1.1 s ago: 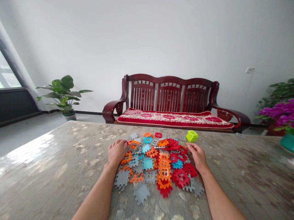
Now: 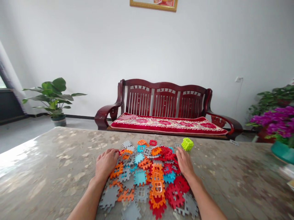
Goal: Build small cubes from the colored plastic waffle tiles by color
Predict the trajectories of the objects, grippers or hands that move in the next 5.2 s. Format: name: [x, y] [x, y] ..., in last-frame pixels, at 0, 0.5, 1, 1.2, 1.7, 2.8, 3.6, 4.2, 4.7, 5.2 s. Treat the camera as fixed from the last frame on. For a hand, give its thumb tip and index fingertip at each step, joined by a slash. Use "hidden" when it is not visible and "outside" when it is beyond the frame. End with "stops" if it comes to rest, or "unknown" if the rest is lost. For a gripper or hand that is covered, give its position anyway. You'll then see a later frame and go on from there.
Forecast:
lime green waffle cube: [187, 144] [187, 144] [187, 144] [187, 144] [183, 140] stops
orange waffle tile: [157, 176] [157, 176] [157, 176] [157, 176] [157, 176] [157, 176] [157, 174] [168, 155] [194, 149] [198, 156]
orange waffle tile: [157, 167] [157, 167] [157, 167] [157, 167] [157, 167] [157, 167] [157, 167] [165, 159] [170, 155] [170, 155]
right hand: [177, 151]/[175, 147] [177, 148]/[174, 149] [185, 150]/[194, 144] [185, 148]/[192, 144] [181, 145]/[188, 143] [186, 151]/[190, 145] [158, 184]/[153, 161] [168, 153]/[165, 151] [195, 152]/[192, 148] [198, 157]/[199, 154]

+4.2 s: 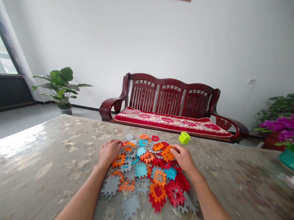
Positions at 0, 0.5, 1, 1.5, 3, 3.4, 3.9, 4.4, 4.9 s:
orange waffle tile: [170, 152] [197, 149] [201, 156] [198, 154] stops
orange waffle tile: [167, 155] [171, 152] [171, 152] [171, 152] [171, 152] [166, 151] [153, 145] [145, 145] [145, 145]
right hand: [171, 150]/[168, 148] [198, 152]/[195, 147] [200, 157]/[202, 154] [197, 156]/[198, 152] [173, 154]/[174, 146] [167, 155]/[167, 146] [163, 153]/[161, 146] [164, 152]/[163, 149] [162, 161]/[159, 157]

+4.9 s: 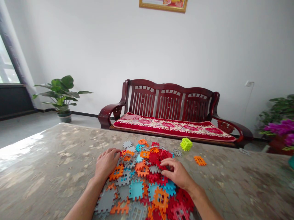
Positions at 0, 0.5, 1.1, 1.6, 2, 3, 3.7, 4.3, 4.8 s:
red waffle tile: [166, 156] [168, 155] [188, 159] [189, 159] [189, 159] [190, 157] stops
right hand: [163, 172]/[161, 167] [172, 161]/[171, 161] [195, 162]/[193, 157] [200, 164]/[202, 164] [200, 166]/[202, 167] [196, 159]/[194, 157] [196, 162]/[191, 159] [182, 162]/[179, 160] [181, 191]/[173, 177]

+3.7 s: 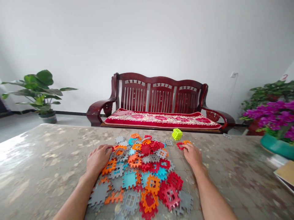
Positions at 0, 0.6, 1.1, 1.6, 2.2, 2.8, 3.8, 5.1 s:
red waffle tile: [164, 164] [164, 164] [168, 161] [178, 152] [177, 153] [183, 146] [180, 145] [179, 146]
right hand: [186, 149]/[181, 147] [172, 151]/[170, 149] [171, 175]/[165, 165] [178, 153]/[174, 147] [177, 158]/[179, 151] [184, 150]/[186, 142] [180, 147]/[182, 142] [169, 150]/[163, 142]

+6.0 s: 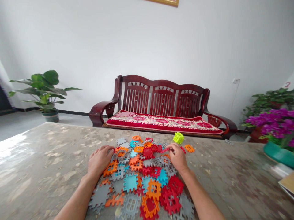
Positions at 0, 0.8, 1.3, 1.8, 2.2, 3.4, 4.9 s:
red waffle tile: [166, 150] [171, 154] [182, 163] [181, 163] [180, 160] [183, 149] [180, 148]
right hand: [171, 151]/[166, 149] [175, 153]/[172, 149] [183, 153]/[180, 152] [185, 171]/[183, 162] [179, 165]/[183, 161] [186, 153]/[186, 148] [179, 149]/[182, 143]

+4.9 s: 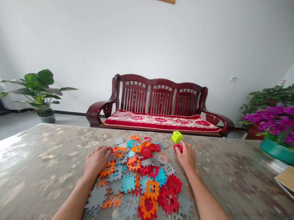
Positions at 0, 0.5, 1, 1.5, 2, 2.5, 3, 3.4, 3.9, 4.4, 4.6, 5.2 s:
red waffle tile: [156, 147] [156, 147] [155, 147] [154, 147] [155, 146] [160, 144] [171, 150] [168, 152] [180, 145] [179, 146] stops
right hand: [178, 147]/[180, 142] [163, 152]/[159, 146] [162, 154]/[156, 149] [162, 157]/[153, 154] [158, 155]/[153, 152] [163, 148]/[160, 146] [172, 153]/[167, 146] [170, 156]/[166, 148] [179, 146]/[183, 139] [180, 148]/[183, 141] stops

